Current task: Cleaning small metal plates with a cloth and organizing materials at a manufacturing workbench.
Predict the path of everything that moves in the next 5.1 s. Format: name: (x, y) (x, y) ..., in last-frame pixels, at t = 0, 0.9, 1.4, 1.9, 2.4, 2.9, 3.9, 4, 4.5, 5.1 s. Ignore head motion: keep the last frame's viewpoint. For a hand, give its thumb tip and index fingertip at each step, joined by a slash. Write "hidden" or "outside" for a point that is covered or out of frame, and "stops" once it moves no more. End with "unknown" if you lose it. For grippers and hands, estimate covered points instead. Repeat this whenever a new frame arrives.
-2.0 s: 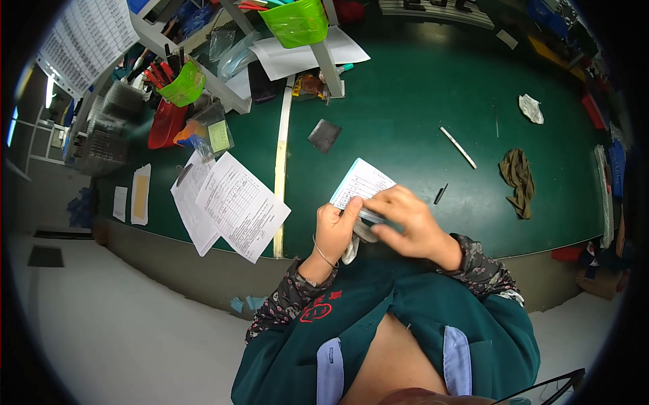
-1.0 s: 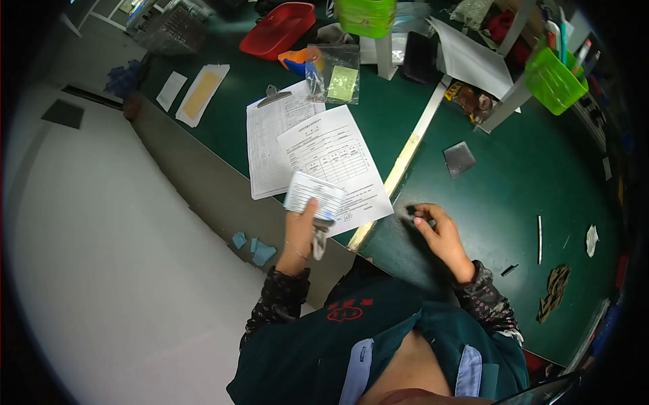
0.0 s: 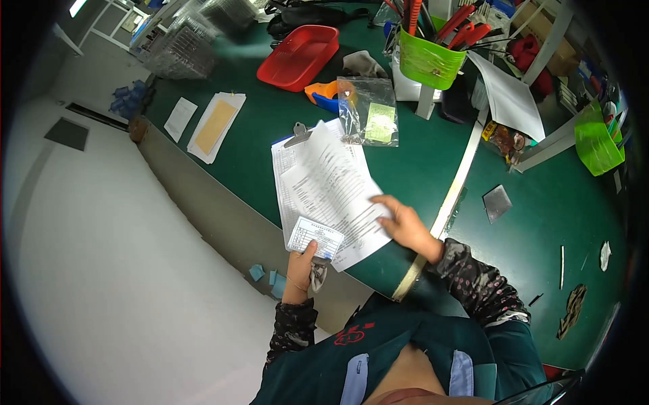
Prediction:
small stack of blue-and-white printed slips: (315, 239) (310, 215) (400, 188) (400, 189) (401, 193) (402, 194) (402, 196) (402, 195) (399, 195) (396, 195)
gray-and-white work glove: (318, 274) (316, 253) (401, 216) (402, 216) (404, 219) (408, 220) (406, 222) stops
printed paper form: (337, 197) (323, 186) stops
dark gray square plate: (497, 202) (497, 202) (496, 196) (496, 198) (492, 199) (486, 201) (524, 188) stops
left hand: (313, 241)/(318, 235) (315, 219)/(319, 220) (399, 192)/(393, 192) (400, 192)/(393, 194) (400, 195)/(395, 194) (401, 197)/(399, 194) (400, 197)/(396, 196) stops
right hand: (377, 226)/(369, 207) (531, 285)/(537, 280) (476, 209)/(479, 204) (475, 207)/(478, 204) (495, 199)/(498, 201) (496, 203)/(504, 204) (532, 196)/(532, 199) (533, 194)/(534, 198) (504, 195)/(509, 192) (524, 186)/(527, 190)

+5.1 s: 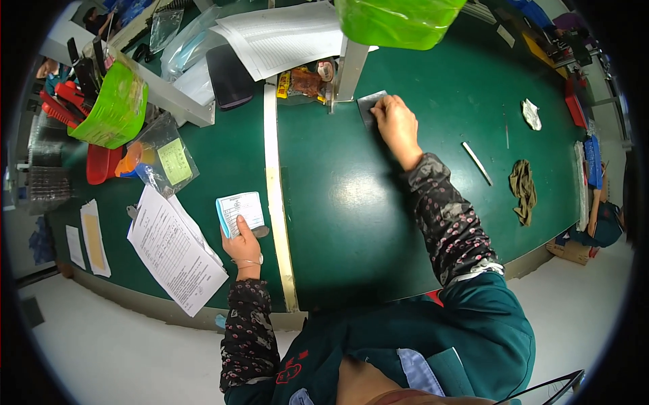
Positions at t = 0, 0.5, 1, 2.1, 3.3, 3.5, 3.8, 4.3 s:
small stack of blue-and-white printed slips: (239, 213) (232, 211) (230, 203) (258, 196) (225, 224) (287, 236) (317, 222) (365, 218)
gray-and-white work glove: (262, 233) (252, 232) (251, 223) (277, 220) (258, 254) (311, 265) (334, 256) (375, 255)
white pen: (477, 163) (473, 159) (458, 175) (46, 114) hidden hidden hidden hidden
black pen cap: (465, 216) (465, 216) hidden hidden (478, 194) (504, 173) (512, 170) (512, 170)
olive green cloth: (523, 190) (523, 190) (523, 190) (523, 190) (523, 190) (523, 190) (514, 194) (556, 221)
left hand: (239, 218)/(239, 216) (232, 216)/(235, 221) (229, 210)/(225, 212) (256, 205)/(255, 209) (229, 226)/(237, 231) (290, 244)/(283, 240) (319, 229)/(314, 220) (371, 224)/(362, 223)
right hand: (373, 110)/(379, 111) (477, 168)/(485, 164) (468, 179)/(474, 181) (54, 77)/(63, 57) (466, 198)/(470, 197) (494, 175)/(501, 168) (504, 206)/(508, 193) (561, 224)/(565, 221)

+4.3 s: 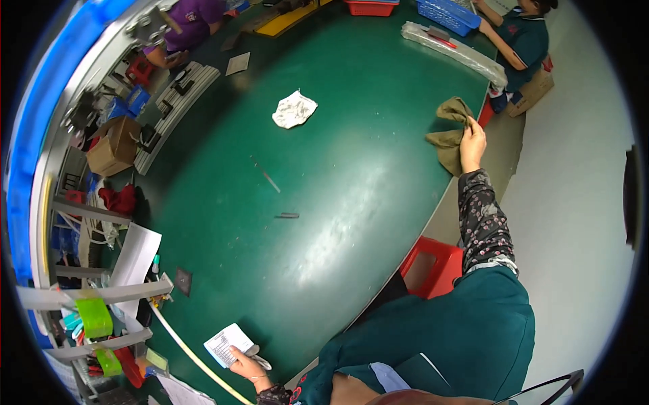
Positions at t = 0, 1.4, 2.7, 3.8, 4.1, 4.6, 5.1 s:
small stack of blue-and-white printed slips: (228, 344) (266, 294) (272, 169) (255, 40) (235, 35) (241, 44) (247, 53)
gray-and-white work glove: (259, 357) (297, 324) (250, 198) (224, 231) (226, 236) stops
olive green cloth: (451, 134) (349, 179) hidden (338, 146) stops
left hand: (229, 348)/(236, 344) (265, 301)/(264, 290) (251, 168)/(245, 175) (208, 224)/(209, 228) (212, 235)/(213, 239) stops
right hand: (461, 127)/(463, 117) (366, 188)/(359, 178) (251, 159)/(258, 152) (267, 39)/(263, 44) (246, 34)/(243, 40) (247, 54)/(246, 59) (246, 32)/(245, 30)

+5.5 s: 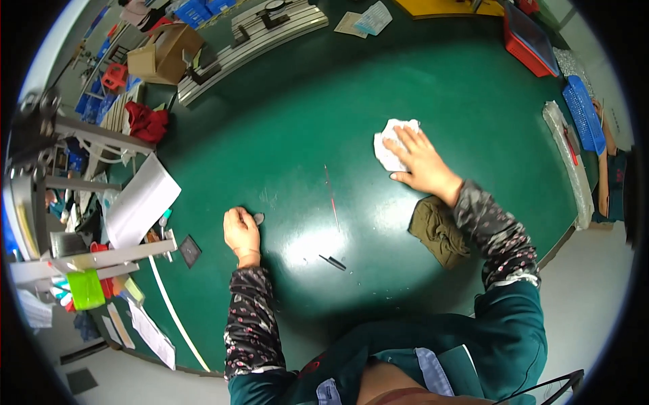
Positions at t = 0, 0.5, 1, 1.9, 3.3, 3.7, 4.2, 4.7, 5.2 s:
gray-and-white work glove: (259, 219) (261, 217) (268, 222) (305, 203) hidden hidden hidden (272, 197) (274, 347)
olive green cloth: (438, 231) (438, 231) (438, 231) (438, 231) (438, 231) (438, 231) (438, 231) (438, 231) (432, 219)
stained white rag: (396, 145) (432, 92) (338, 56) (410, 119) hidden hidden hidden (402, 116) (402, 116)
thin metal strip: (332, 197) (332, 197) (332, 197) (332, 197) hidden hidden hidden (321, 178) (272, 331)
left hand: (242, 213)/(241, 215) (245, 210)/(243, 212) (250, 219)/(250, 220) (305, 182)/(297, 181) (201, 119)/(208, 117) (189, 127)/(194, 122) (228, 121)/(229, 118) (287, 169)/(281, 173) (266, 328)/(263, 329)
right hand: (392, 169)/(385, 139) (427, 105)/(424, 92) (332, 72)/(325, 60) (422, 151)/(426, 113) (416, 352)/(431, 352) unknown

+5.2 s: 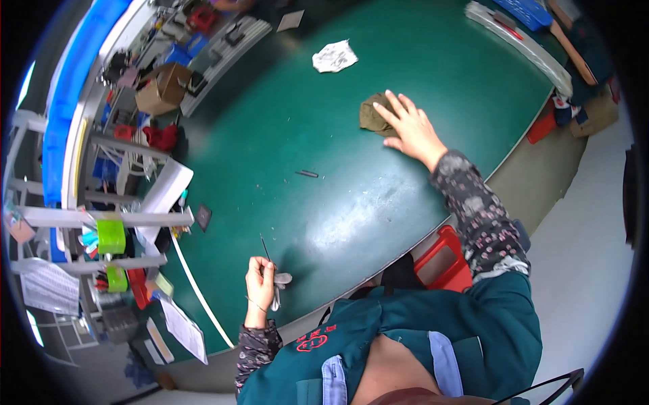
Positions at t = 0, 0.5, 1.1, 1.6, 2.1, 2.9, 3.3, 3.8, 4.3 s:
gray-and-white work glove: (280, 286) (299, 327) (294, 323) (292, 302) (297, 304) (296, 297) (289, 298) (291, 304) hidden
olive green cloth: (378, 114) (445, 123) (410, 137) (325, 97) (289, 87) (251, 92) (243, 224) (248, 250) (199, 275)
thin metal strip: (267, 251) (278, 301) (275, 297) (271, 294) (278, 298) (284, 292) (279, 291) (282, 290) hidden
left hand: (268, 263)/(267, 266) (287, 311)/(287, 313) (286, 305)/(285, 307) (284, 303)/(284, 307) (292, 309)/(291, 313) (299, 304)/(296, 308) (297, 300)/(293, 304) (303, 295)/(297, 299) (291, 350)/(285, 354)
right hand: (396, 136)/(384, 106) (452, 132)/(447, 119) (419, 133)/(415, 118) (325, 88)/(314, 80) (294, 78)/(285, 72) (250, 104)/(241, 97) (265, 206)/(255, 218) (247, 227)/(242, 238) (209, 263)/(206, 272)

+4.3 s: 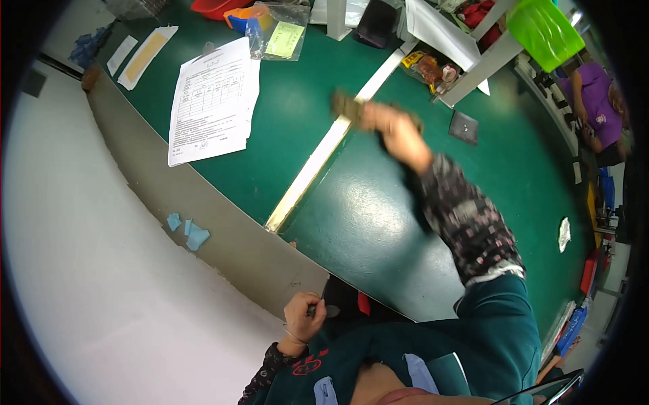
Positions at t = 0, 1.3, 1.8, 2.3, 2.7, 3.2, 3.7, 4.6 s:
gray-and-white work glove: hidden (274, 291) (281, 278) (358, 184) (349, 175) (404, 190) (414, 162) (414, 162)
black pen cap: (522, 266) (522, 266) (522, 266) (522, 266) (522, 266) (522, 266) (522, 266) (463, 284)
olive green cloth: (355, 109) (372, 223) (391, 236) (459, 252) (517, 289) (522, 314) (517, 271) (532, 232)
thin metal strip: hidden (253, 258) (275, 230) (390, 159) (390, 185) stops
left hand: (324, 301)/(319, 302) (261, 272)/(257, 275) (272, 244)/(268, 246) (361, 161)/(353, 162) (363, 148)/(354, 141) (415, 163)/(416, 145) (462, 242)/(479, 232) (442, 282)/(447, 276)
right hand: (391, 131)/(372, 126) (399, 197)/(386, 197) (331, 253)/(315, 234) (452, 218)/(465, 200) (527, 281)/(538, 268) (536, 304)/(543, 297) (515, 277)/(526, 266) (535, 232)/(540, 219)

